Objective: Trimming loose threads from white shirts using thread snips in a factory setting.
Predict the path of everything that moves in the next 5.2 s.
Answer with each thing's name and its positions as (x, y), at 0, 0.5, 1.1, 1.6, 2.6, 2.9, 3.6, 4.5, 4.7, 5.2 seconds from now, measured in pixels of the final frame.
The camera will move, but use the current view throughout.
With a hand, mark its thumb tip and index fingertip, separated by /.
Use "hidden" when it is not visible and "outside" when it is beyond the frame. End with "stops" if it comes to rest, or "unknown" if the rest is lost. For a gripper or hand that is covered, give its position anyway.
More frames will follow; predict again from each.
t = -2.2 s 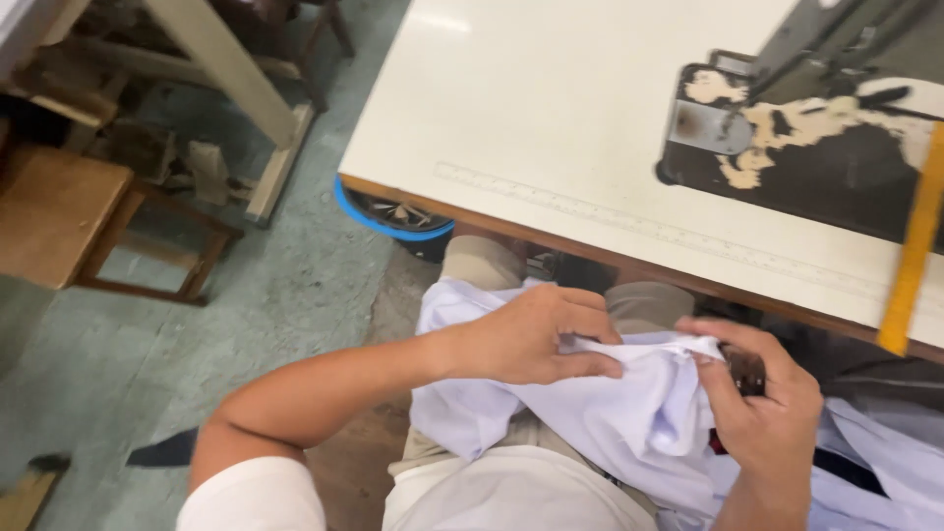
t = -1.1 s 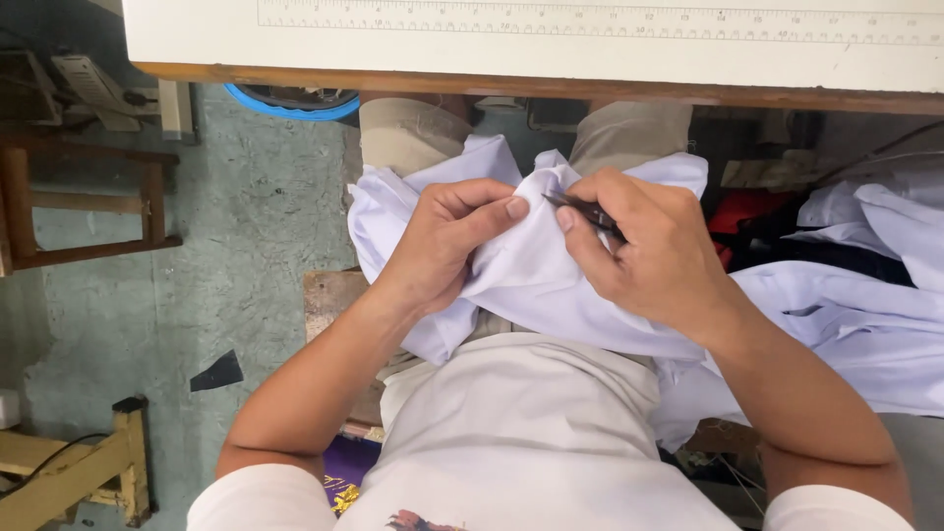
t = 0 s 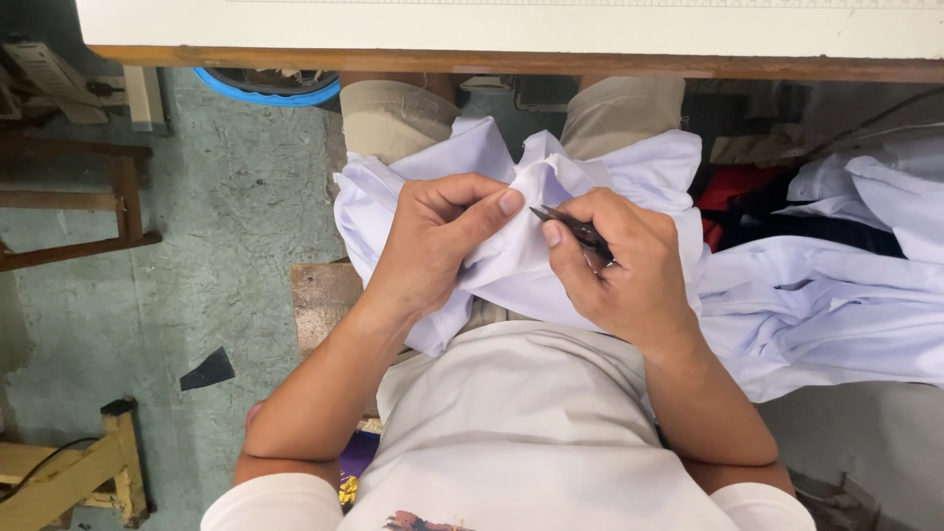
white shirt: (519, 254) (530, 258) (522, 259) (517, 262) (533, 262) (547, 267) (529, 235) (539, 226) (542, 250) (550, 230)
black thread snips: (578, 232) (622, 225) (640, 213) (623, 241) (762, 282) (820, 245) (913, 213) (786, 258) (670, 135) (917, 220)
left hand: (516, 199)/(524, 202) (527, 199)/(537, 195) (513, 222)/(525, 225) (513, 213)/(520, 225) (518, 257)/(499, 257) (550, 237)/(519, 236) (470, 229)/(421, 222) (413, 169)/(416, 156) (526, 182)/(536, 121) (394, 205)/(388, 212)
right hand: (555, 219)/(557, 232) (568, 219)/(573, 203) (600, 213)/(594, 212) (569, 232)/(571, 238) (725, 233)/(728, 235) (787, 208)/(802, 206) (866, 178)/(859, 166) (733, 263)/(707, 235) (564, 196)/(572, 50) (861, 192)/(851, 187)

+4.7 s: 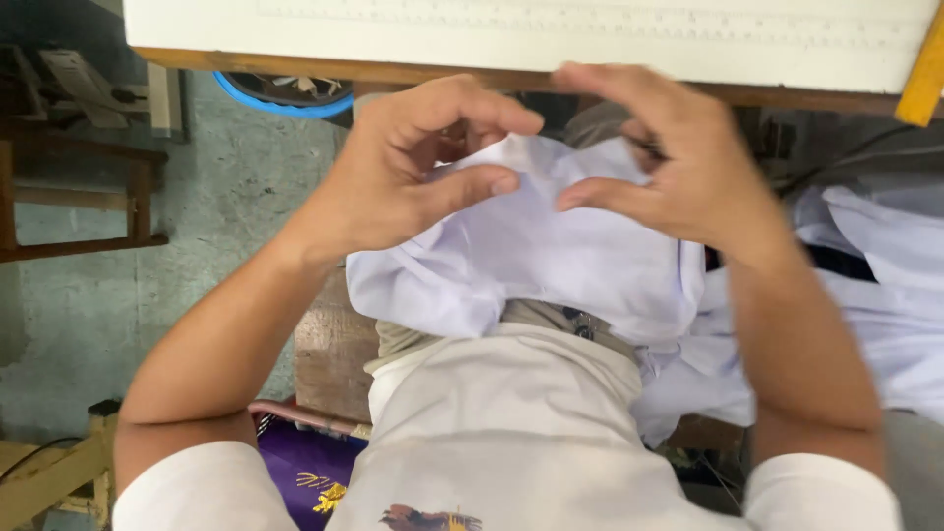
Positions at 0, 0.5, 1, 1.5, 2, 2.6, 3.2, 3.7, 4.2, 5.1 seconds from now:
white shirt: (531, 243) (542, 237) (558, 220) (595, 248) (551, 282) (551, 260) (586, 211) (601, 279) (622, 312) (609, 300)
black thread snips: (649, 149) (883, 242) outside (643, 319) (704, 302) (633, 248) (591, 281) (703, 286) (753, 264) (701, 253)
left hand: (518, 182)/(528, 128) (400, 202)/(393, 209) (376, 219)/(378, 210) (555, 270)/(574, 269) (590, 254)/(581, 247) (541, 271)/(547, 221) (549, 195)/(543, 203) (616, 229)/(621, 202) (679, 271)/(681, 240) (652, 236)/(640, 234)
right hand: (554, 201)/(564, 72) (832, 215)/(824, 211) (855, 284)/(871, 273) (594, 318)/(608, 306) (660, 277)/(671, 298) (585, 242)/(584, 249) (527, 292)/(552, 275) (655, 280)/(658, 267) (715, 256)/(695, 256) (636, 247)/(640, 228)

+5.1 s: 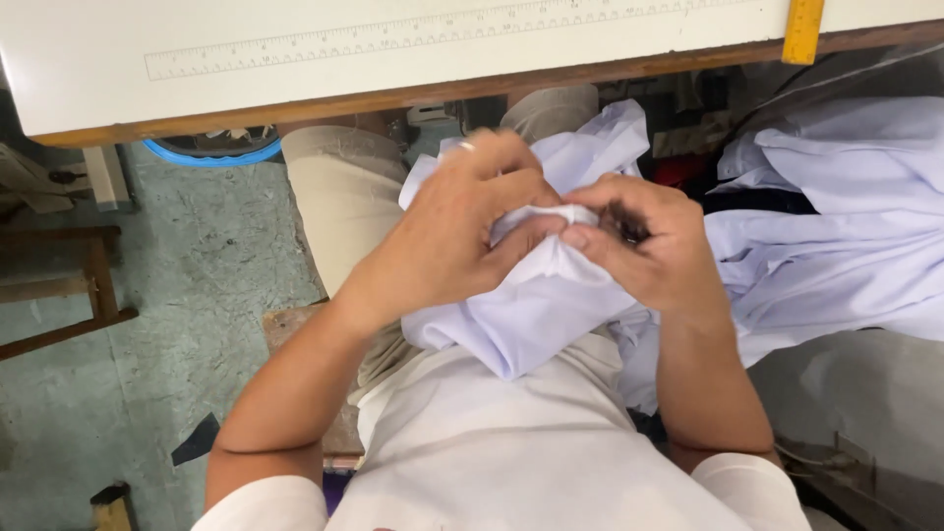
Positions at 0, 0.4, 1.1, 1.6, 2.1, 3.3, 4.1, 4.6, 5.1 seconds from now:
black thread snips: (627, 224) (645, 229) (614, 215) (605, 247) (595, 238) (606, 242) (631, 230) (595, 243) (594, 243)
left hand: (565, 220)/(557, 218) (572, 227)/(558, 207) (538, 212)/(529, 218) (552, 203)/(545, 208) (556, 207)/(550, 211) (551, 215)/(562, 215) (555, 220)/(552, 222) stops
right hand: (566, 230)/(567, 210) (593, 228)/(587, 212) (564, 222)/(591, 170) (582, 230)/(593, 207) (579, 224)/(587, 211) (589, 221)/(589, 216) (586, 231)/(609, 186) (580, 235)/(581, 218) (576, 233)/(583, 212)

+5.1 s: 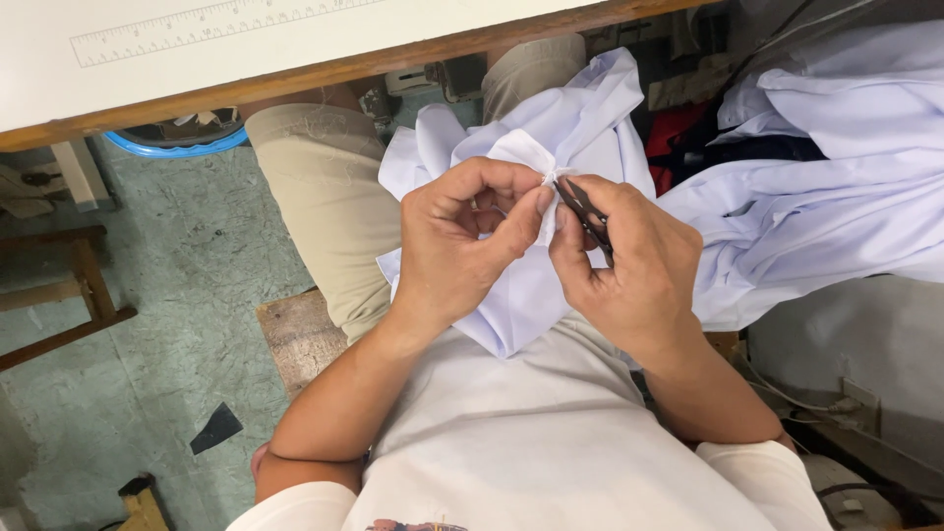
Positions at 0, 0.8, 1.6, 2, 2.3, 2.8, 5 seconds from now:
white shirt: (531, 273) (528, 276) (534, 283) (539, 252) (554, 257) (566, 259) (513, 240)
black thread snips: (587, 215) (573, 202) (572, 204) (611, 183) (628, 158) (720, 104) hidden
left hand: (545, 196)/(541, 192) (541, 197)/(537, 199) (546, 204)/(552, 199) (529, 193)/(525, 197) (558, 188)/(558, 177) (583, 196)/(587, 198) (202, 351)/(231, 304)
right hand: (567, 205)/(573, 182) (565, 197)/(560, 177) (570, 193)/(560, 185) (562, 181)/(574, 177) (574, 173)/(572, 155) (648, 134)/(660, 118) unknown

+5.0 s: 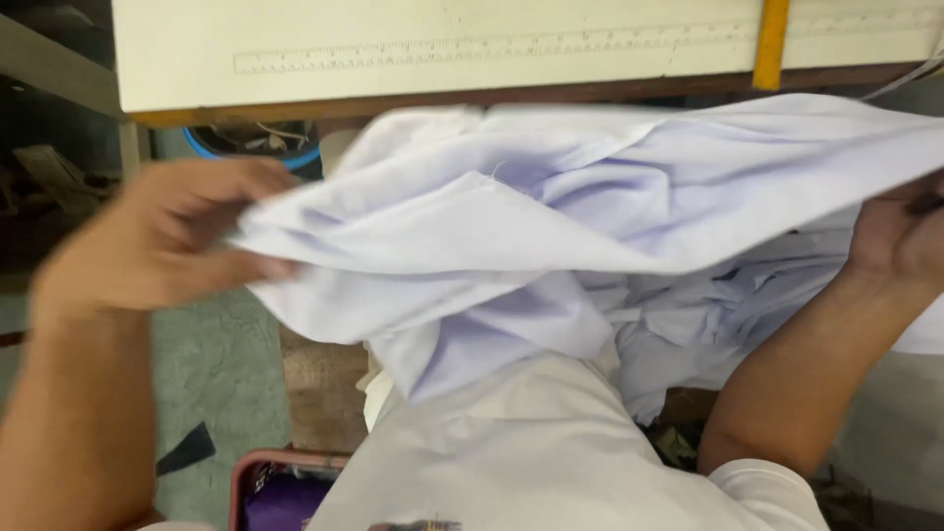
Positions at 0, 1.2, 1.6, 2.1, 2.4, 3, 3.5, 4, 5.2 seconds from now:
white shirt: (546, 221) (521, 244) (497, 222) (485, 236) (487, 252) (511, 229) (497, 217) (531, 230) (506, 223)
black thread snips: hidden (598, 163) (624, 179) (618, 192) (526, 200) (596, 196) (577, 190) (609, 149) (582, 195)
left hand: (294, 270)/(325, 237) (540, 178)/(512, 153) (505, 162)/(496, 173) (472, 183)/(475, 187) (473, 229)/(488, 222) (512, 176)/(502, 180) (493, 148)/(496, 145) (544, 201)/(517, 187) (507, 188)/(489, 180)

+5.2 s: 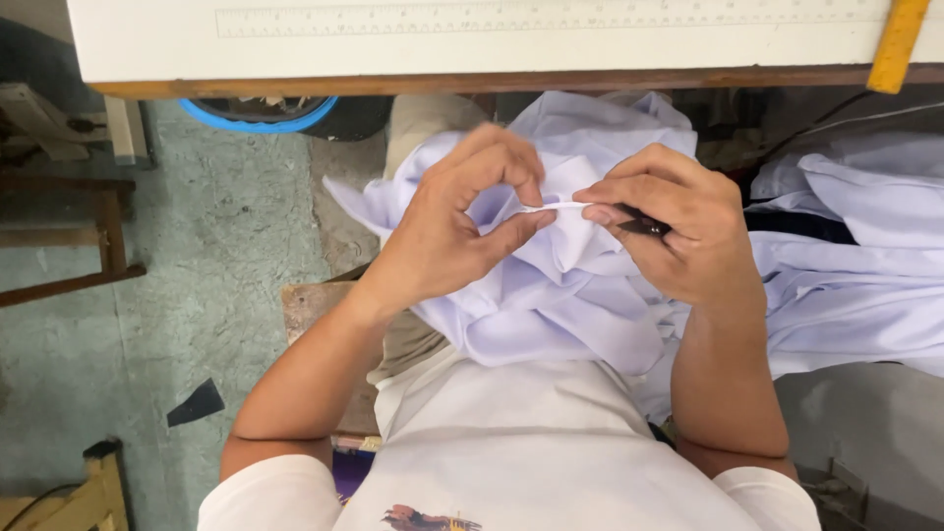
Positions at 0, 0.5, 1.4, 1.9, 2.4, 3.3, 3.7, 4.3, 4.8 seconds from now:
white shirt: (546, 251) (540, 242) (546, 218) (531, 220) (533, 218) (541, 221) (541, 218) (542, 216) (542, 208)
black thread snips: (640, 223) (616, 260) (581, 275) (549, 280) (551, 281) (527, 275) (579, 264) stops
left hand: (551, 211)/(531, 203) (531, 221)/(519, 221) (501, 281)/(495, 265) (507, 273)/(500, 258) (508, 273)/(501, 259) (519, 286)/(516, 270) (522, 271)/(520, 265) (537, 261)/(534, 255) (538, 259)/(535, 253)
right hand: (588, 208)/(578, 194) (560, 255)/(566, 232) (548, 273)/(549, 267) (524, 273)/(525, 268) (529, 272)/(530, 270) (534, 277)/(528, 274) (546, 254)/(550, 254) (566, 262)/(576, 255) (564, 260)/(575, 252)

